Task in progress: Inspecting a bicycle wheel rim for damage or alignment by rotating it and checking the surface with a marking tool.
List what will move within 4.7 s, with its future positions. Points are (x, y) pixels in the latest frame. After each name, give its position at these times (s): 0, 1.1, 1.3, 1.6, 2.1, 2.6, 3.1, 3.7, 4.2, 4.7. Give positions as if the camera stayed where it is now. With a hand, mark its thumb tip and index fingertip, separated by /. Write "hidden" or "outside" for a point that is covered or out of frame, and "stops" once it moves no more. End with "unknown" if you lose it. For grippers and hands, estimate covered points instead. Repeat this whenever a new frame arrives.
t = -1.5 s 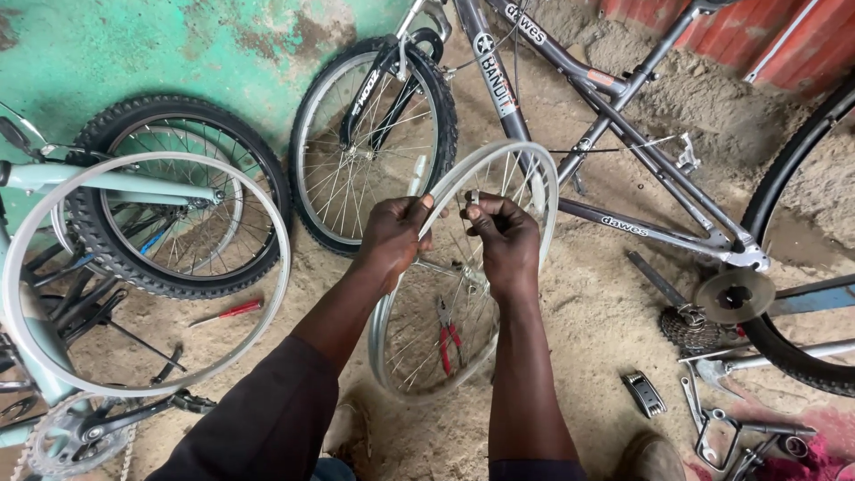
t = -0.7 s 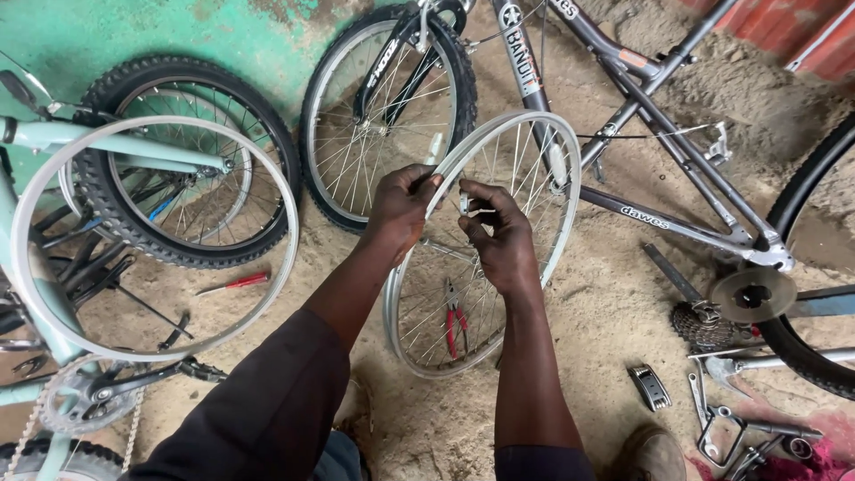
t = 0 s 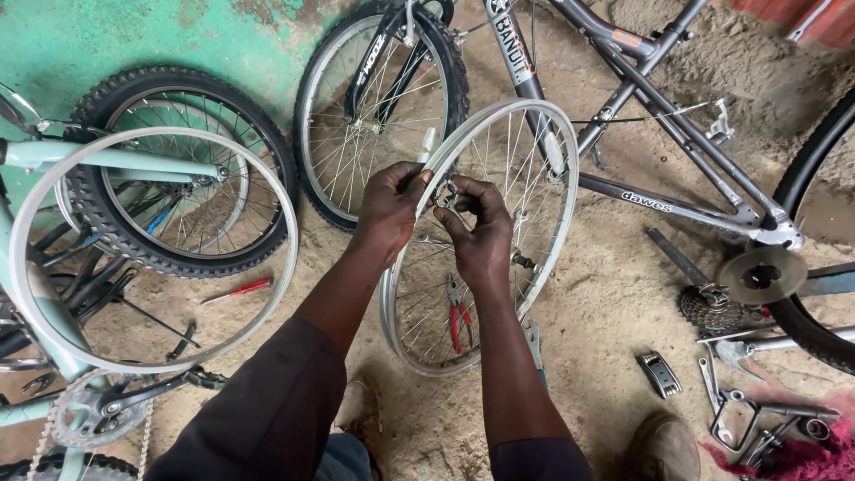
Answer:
small round metal spoke wrench: (446, 195) (448, 200) (446, 200) (447, 198) (447, 199) (447, 203) (450, 220) (445, 212) stops
left hand: (428, 170)/(432, 169) (435, 174)/(438, 184) (434, 176)/(437, 186) (434, 174)/(439, 184) (432, 174)/(436, 185) (429, 170)/(436, 187) (453, 171)/(447, 212) (430, 164)/(438, 211) (428, 168)/(431, 209) (428, 165)/(436, 198)
right hand: (435, 210)/(457, 181) (434, 212)/(455, 186) (433, 211)/(453, 186) (429, 210)/(456, 180) (435, 211)/(452, 182) (425, 219)/(450, 186) (441, 236)/(463, 230) (436, 226)/(457, 202) (443, 219)/(447, 195) (454, 213)/(441, 203)

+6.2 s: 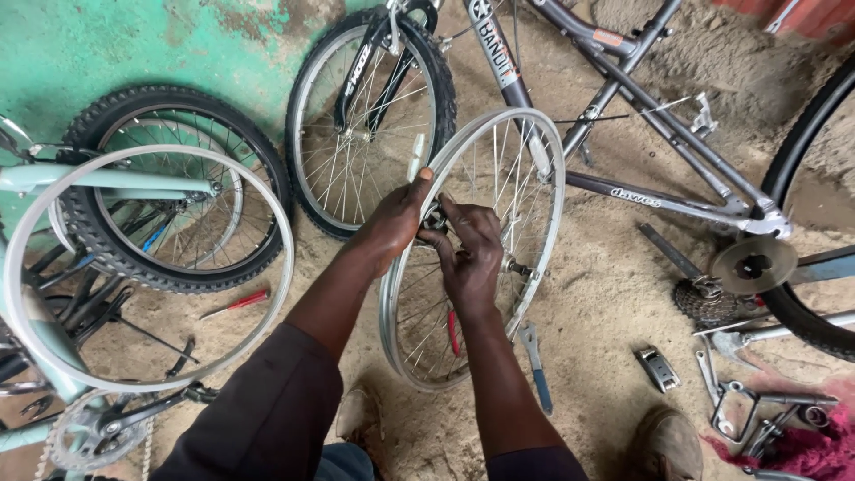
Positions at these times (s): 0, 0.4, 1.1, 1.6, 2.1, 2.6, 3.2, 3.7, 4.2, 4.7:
silver spoked wheel without tire: (473, 251) (473, 257) (478, 258) (476, 256) (470, 255) (465, 254) (450, 264) (448, 269) (447, 276) (462, 272)
small round metal spoke wrench: (436, 218) (430, 226) (442, 231) (436, 228) (429, 228) (429, 215) (423, 222) (409, 236) (431, 229) (462, 219)
left hand: (430, 166)/(428, 193) (430, 161)/(423, 214) (437, 173)/(449, 231) (431, 172)/(436, 222) (427, 173)/(425, 219) (413, 176)/(428, 194) (409, 180)/(417, 196) (401, 197)/(405, 214) (393, 210)/(406, 224) (427, 209)/(442, 208)
right hand: (425, 234)/(444, 204) (418, 242)/(436, 208) (421, 239)/(446, 211) (417, 238)/(445, 210) (409, 240)/(433, 211) (423, 224)/(440, 195) (427, 245)/(439, 244) (411, 253)/(423, 254) (430, 229)/(413, 223) (481, 227)/(451, 243)

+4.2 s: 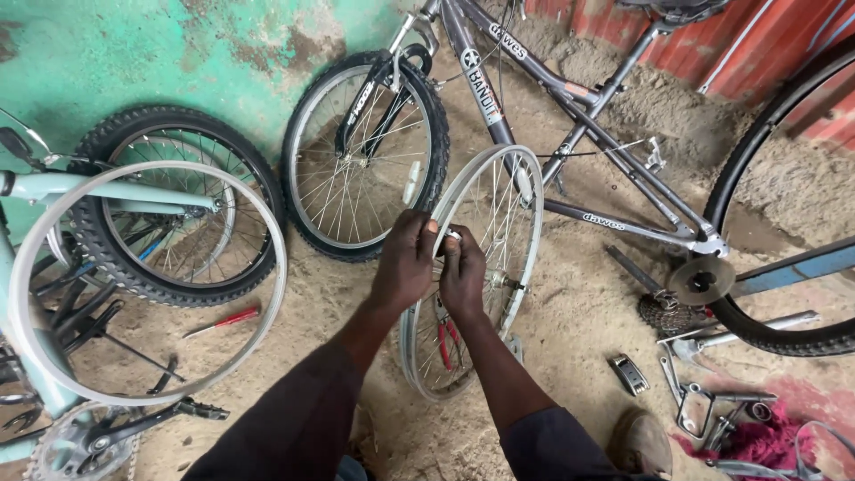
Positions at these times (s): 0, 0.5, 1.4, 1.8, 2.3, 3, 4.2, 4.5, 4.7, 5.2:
silver spoked wheel without tire: (472, 273) (485, 269) (487, 264) (477, 265) (475, 270) (469, 342) (563, 237) (555, 241) (552, 241) (560, 266)
small round metal spoke wrench: (453, 235) (480, 227) (484, 234) (467, 235) (479, 235) (538, 222) (516, 181) (514, 178) (518, 176) (529, 148)
left hand: (429, 216)/(436, 229) (457, 216)/(467, 216) (464, 211)/(474, 212) (445, 210)/(454, 207) (435, 215)/(444, 204) (486, 243)/(477, 242) (404, 161)/(445, 168) (407, 165)/(448, 171) (413, 166)/(451, 172) (434, 180)/(467, 189)
right hand: (453, 235)/(436, 231) (497, 233)/(469, 248) (491, 205)/(472, 239) (459, 235)/(471, 211) (467, 233)/(468, 235) (534, 213)/(549, 215) (516, 211)/(536, 147) (501, 211)/(522, 139) (508, 208)/(528, 136) (509, 175)/(540, 150)

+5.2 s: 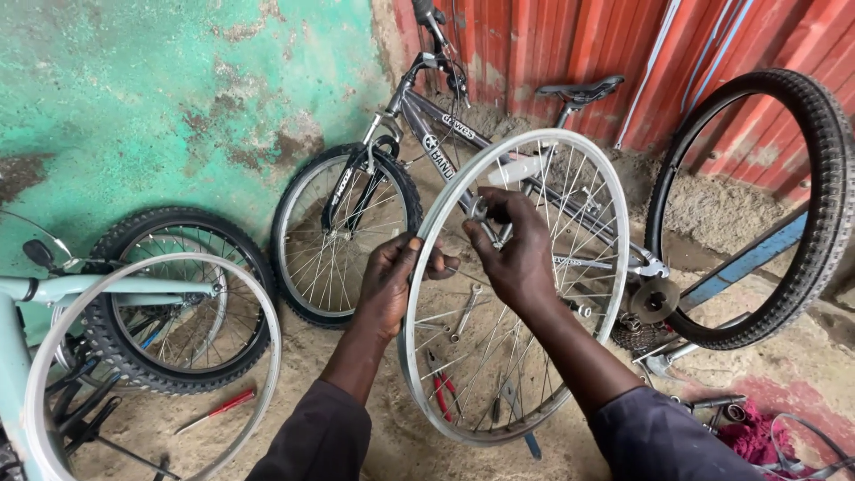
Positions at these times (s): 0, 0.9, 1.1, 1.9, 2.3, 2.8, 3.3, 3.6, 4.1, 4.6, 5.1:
silver spoked wheel without tire: (514, 287) (516, 285) (516, 284) (497, 317) (518, 312) (463, 326) (454, 307) (456, 309) (453, 312) (452, 311) (457, 303)
small round metal spoke wrench: (477, 208) (474, 206) (475, 208) (461, 242) hidden hidden hidden hidden hidden hidden hidden
left hand: (415, 238)/(440, 242) (419, 242)/(446, 245) (419, 240)/(447, 244) (432, 273)/(428, 230) (435, 260)/(434, 233) (445, 283)/(438, 270) (427, 274)/(421, 261) (432, 280)/(428, 266) (430, 281)/(423, 267) (430, 278)/(420, 266) (431, 278)/(424, 256)
right hand: (467, 228)/(485, 209) (471, 217)/(480, 194) (468, 221)/(480, 197) (463, 234)/(459, 240) (453, 236)/(452, 258) (460, 270)/(446, 288) (479, 259)/(473, 245) (478, 257)/(465, 242) (478, 259)/(453, 247) (477, 267)/(456, 245) (453, 269)/(439, 276)

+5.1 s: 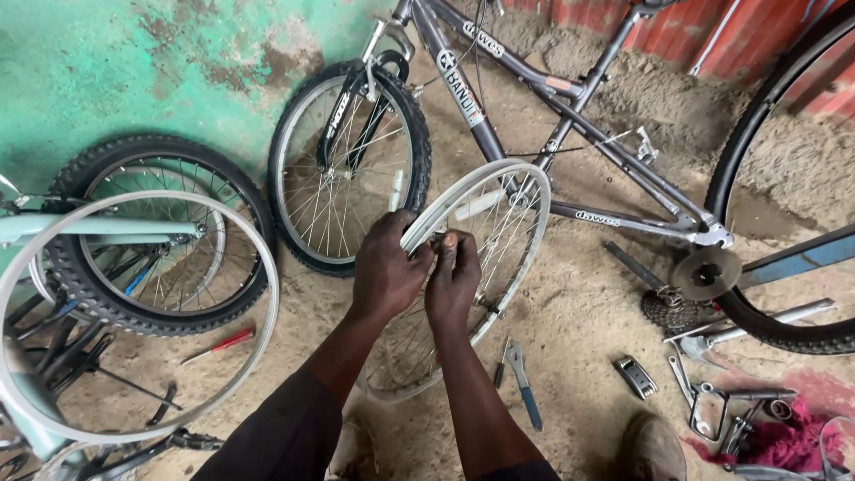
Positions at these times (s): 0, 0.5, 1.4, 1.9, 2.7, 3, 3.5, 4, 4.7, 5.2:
silver spoked wheel without tire: (454, 281) (455, 278) (439, 294) (427, 292) (443, 272) stops
small round metal spoke wrench: hidden hidden hidden (444, 252) (429, 221) (424, 220) (427, 217) (428, 219) stops
left hand: (422, 245)/(415, 215) (434, 245)/(423, 222) (411, 229)/(416, 229) (408, 223)/(414, 239) (407, 206)/(420, 217) (403, 204)/(419, 217) (409, 203)/(424, 220) (404, 204)/(422, 219) (405, 208)/(417, 214) (406, 204)/(415, 209)
right hand: (450, 236)/(432, 244) (452, 230)/(437, 270) (448, 257)/(450, 253) (455, 247)/(446, 217) (415, 232)/(438, 211) (419, 228)/(432, 213) (424, 226)/(429, 227) (415, 232)/(435, 215) (415, 241)/(435, 220) (418, 234)/(439, 209)

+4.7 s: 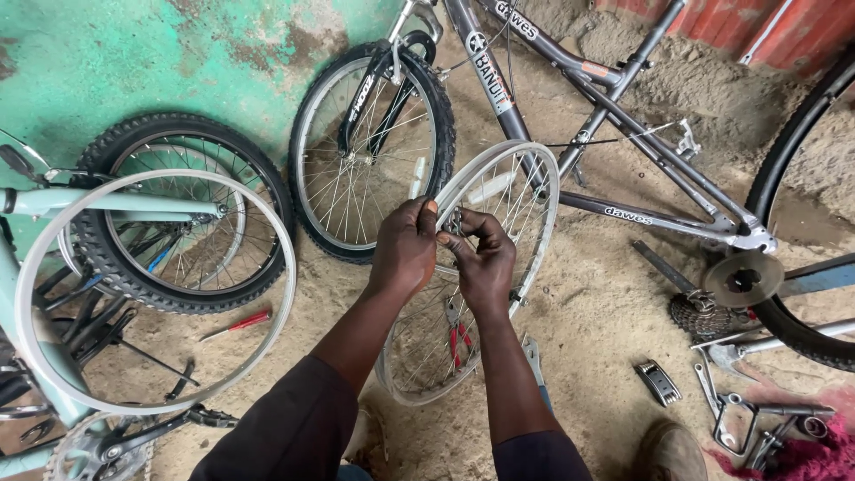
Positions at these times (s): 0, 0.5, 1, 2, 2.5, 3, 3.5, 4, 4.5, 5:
silver spoked wheel without tire: (468, 273) (466, 269) (473, 268) (472, 272) (467, 274) (471, 281) (474, 289) (466, 296) (457, 303) (463, 312)
small round metal spoke wrench: (453, 222) (457, 216) (456, 217) (463, 226) (479, 230) hidden hidden hidden hidden (472, 274)
left hand: (426, 204)/(438, 210) (428, 200)/(436, 205) (423, 202)/(440, 207) (448, 215)/(445, 199) (467, 235)/(463, 206) (469, 252)/(469, 214) (461, 243)/(455, 225) (470, 239)/(457, 232) (464, 236)/(446, 239) (458, 273)/(447, 254)
right hand: (435, 239)/(458, 218) (439, 232)/(462, 207) (435, 234)/(462, 210) (458, 226)/(454, 213) (483, 236)/(463, 213) (497, 231)/(473, 261) (489, 230)/(486, 240) (463, 259)/(469, 262) (470, 238)/(484, 274) (460, 284)/(461, 295)

